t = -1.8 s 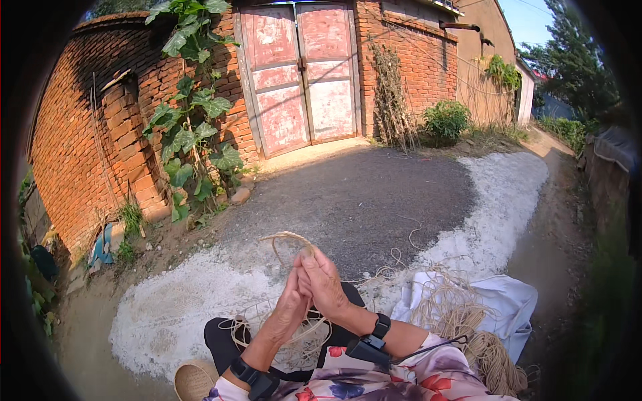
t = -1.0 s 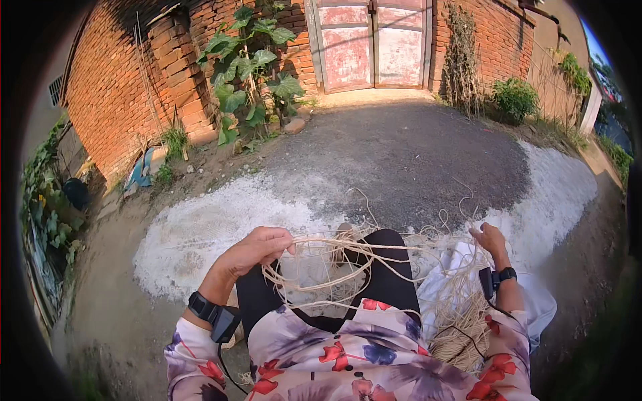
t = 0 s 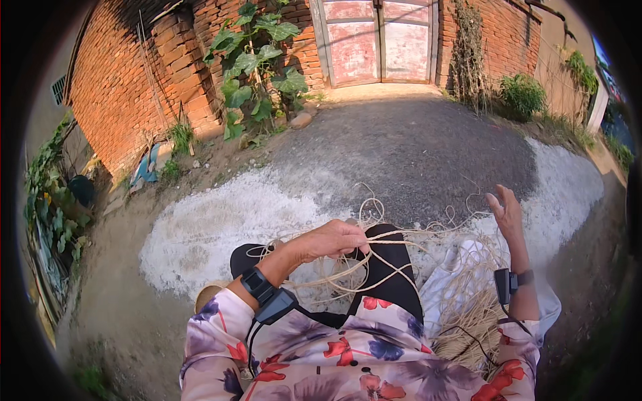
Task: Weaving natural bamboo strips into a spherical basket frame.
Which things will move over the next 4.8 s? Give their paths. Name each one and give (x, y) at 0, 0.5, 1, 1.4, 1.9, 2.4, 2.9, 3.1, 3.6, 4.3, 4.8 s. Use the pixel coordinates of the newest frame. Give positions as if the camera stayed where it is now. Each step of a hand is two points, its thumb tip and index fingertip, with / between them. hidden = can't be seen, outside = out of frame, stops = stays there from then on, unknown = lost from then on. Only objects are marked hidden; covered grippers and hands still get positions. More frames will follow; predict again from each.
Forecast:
long thin bamboo weaving strips: (411, 235) (443, 205) (390, 238) (452, 212) (378, 244) (397, 217) (353, 246) (335, 252) (325, 255) (326, 242) (323, 263)
left hand: (367, 239)/(365, 253) (359, 232)/(357, 249) (377, 239)/(372, 254) (351, 232)/(351, 248) (369, 241)/(367, 254) (306, 260)/(306, 249) (312, 250)/(311, 256) (316, 255)/(315, 259) (323, 269)/(315, 256) (318, 260)/(317, 262) (316, 263)/(321, 264)
right hand: (490, 198)/(498, 188) (529, 179)/(523, 190) (408, 238)/(401, 232) (556, 183)/(549, 189) (381, 255)/(380, 257) (491, 176)/(485, 192) (376, 248)/(381, 224) (347, 260)/(339, 239) (334, 253)/(344, 252) (329, 239)/(335, 235) (325, 273)/(332, 271)

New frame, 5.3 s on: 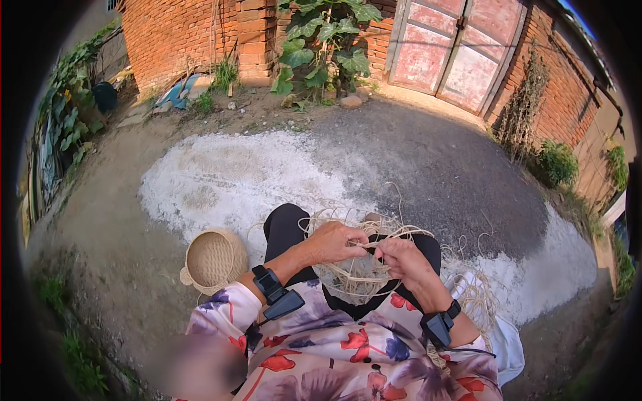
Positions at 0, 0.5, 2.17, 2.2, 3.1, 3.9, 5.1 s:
open spherical bamboo basket frame: (356, 256) (346, 186) (312, 210) (312, 211) (318, 218) (316, 220) (311, 177)
long thin bamboo weaving strips: (371, 245) (425, 198) (415, 218) (423, 223) (391, 291) (333, 229) (336, 156)
left hand: (362, 249)/(362, 244) (344, 153)/(339, 155) (314, 192)/(308, 197) (313, 192)/(307, 197) (321, 211)/(318, 208) (329, 212)/(320, 212) (292, 139)/(288, 148)
right hand: (381, 242)/(379, 255) (470, 238)/(465, 239) (477, 253)/(476, 257) (491, 258)/(490, 264) (413, 295)/(414, 290) (336, 242)/(343, 241) (361, 182)/(353, 178)

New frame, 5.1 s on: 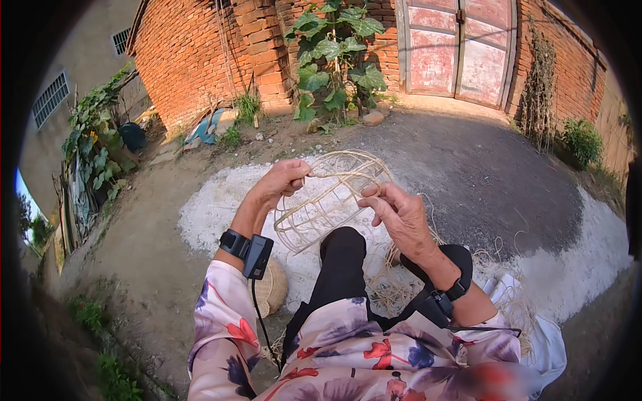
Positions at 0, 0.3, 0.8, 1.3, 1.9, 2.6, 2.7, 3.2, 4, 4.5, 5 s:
open spherical bamboo basket frame: (329, 200) (314, 196) (323, 200) (329, 201) (328, 200) (316, 199) (314, 200) (319, 200) (313, 199) (320, 199) (327, 198)
long thin bamboo weaving strips: (346, 178) (322, 166) (301, 184) (299, 194) (299, 208) (382, 227) (388, 231) (367, 279) (409, 224) (406, 234) (357, 206)
left hand: (309, 166)/(308, 175) (286, 156)/(288, 161) (299, 152)/(300, 159) (299, 154)/(299, 162) (299, 154)/(296, 163) (276, 159)/(273, 164) (266, 163)/(261, 169) (277, 158)/(277, 163) (267, 160)/(263, 166) (280, 154)/(275, 160) (290, 151)/(287, 158)
right hand: (372, 200)/(365, 197) (348, 181)/(341, 180) (328, 204)/(326, 200) (327, 214)/(327, 209) (337, 208)/(332, 201) (448, 282)/(451, 270) (479, 286)/(479, 277) (470, 300)/(468, 300) (509, 270)/(509, 272) (465, 256)/(468, 257) (384, 233)/(384, 234)

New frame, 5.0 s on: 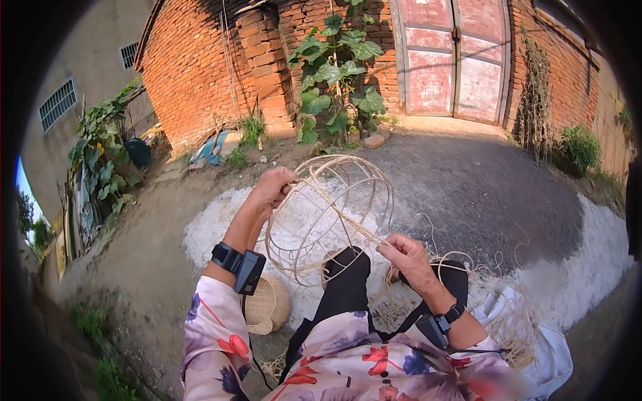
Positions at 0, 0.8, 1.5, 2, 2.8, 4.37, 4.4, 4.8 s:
open spherical bamboo basket frame: (329, 219) (342, 221) (395, 281) stops
long thin bamboo weaving strips: (356, 226) (368, 247) (428, 268) (403, 279) (396, 288) (400, 283) (401, 283) (405, 278)
left hand: (294, 175)/(292, 182) (314, 176)/(313, 183) (402, 268)/(400, 264) (400, 276)/(399, 276) (401, 268)/(398, 269) (398, 278)/(406, 270) (398, 278)/(406, 269) (398, 278)/(400, 278)
right hand: (382, 250)/(382, 252) (402, 271)/(406, 244) (447, 279)/(444, 291) (409, 248)/(413, 252) (396, 326)/(387, 307) (408, 288)/(409, 274) stops

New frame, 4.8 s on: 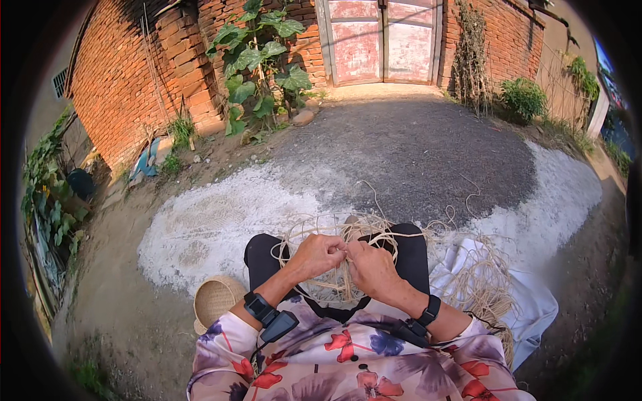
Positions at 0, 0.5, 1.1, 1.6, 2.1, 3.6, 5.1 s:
open spherical bamboo basket frame: (336, 259) (337, 257) (334, 220) (181, 211) (234, 220) (332, 260) (339, 262)
long thin bamboo weaving strips: (347, 253) (354, 244) (347, 207) (349, 223) (346, 232) (357, 244) (346, 240)
left hand: (340, 254)/(342, 253) (343, 256)/(343, 255) (319, 190)/(315, 192) (174, 189)/(173, 194) (234, 187)/(230, 192) (342, 255)/(335, 255) (344, 228)/(337, 232)
right hand: (354, 263)/(352, 251) (363, 243)/(372, 240) (364, 233)/(365, 236) (520, 259)/(522, 260) (382, 250)/(381, 238) (372, 247)/(378, 246) (357, 247)/(358, 246)

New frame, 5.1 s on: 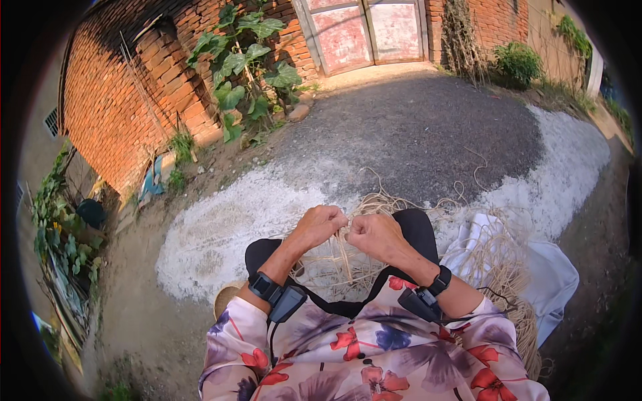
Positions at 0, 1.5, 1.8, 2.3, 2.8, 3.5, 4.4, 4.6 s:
open spherical bamboo basket frame: (341, 256) (336, 234) (301, 187) (297, 183) (339, 208) (292, 189) (308, 202) (308, 205)
long thin bamboo weaving strips: (346, 233) (330, 223) (366, 208) (398, 209) (342, 212) (387, 246) (396, 235) (397, 240)
left hand: (343, 220)/(337, 225) (307, 188)/(305, 195) (280, 168)/(283, 175) (267, 165)/(270, 170) (297, 179)/(297, 185) (252, 171)/(254, 177) (274, 186)/(276, 191) (272, 184)/(274, 189)
right hand: (357, 239)/(358, 237) (359, 225)/(358, 221) (403, 243)/(402, 233) (487, 243)/(484, 247) (365, 216)/(363, 219) (493, 265)/(496, 264) (520, 269)/(521, 273) (524, 280)/(527, 284)

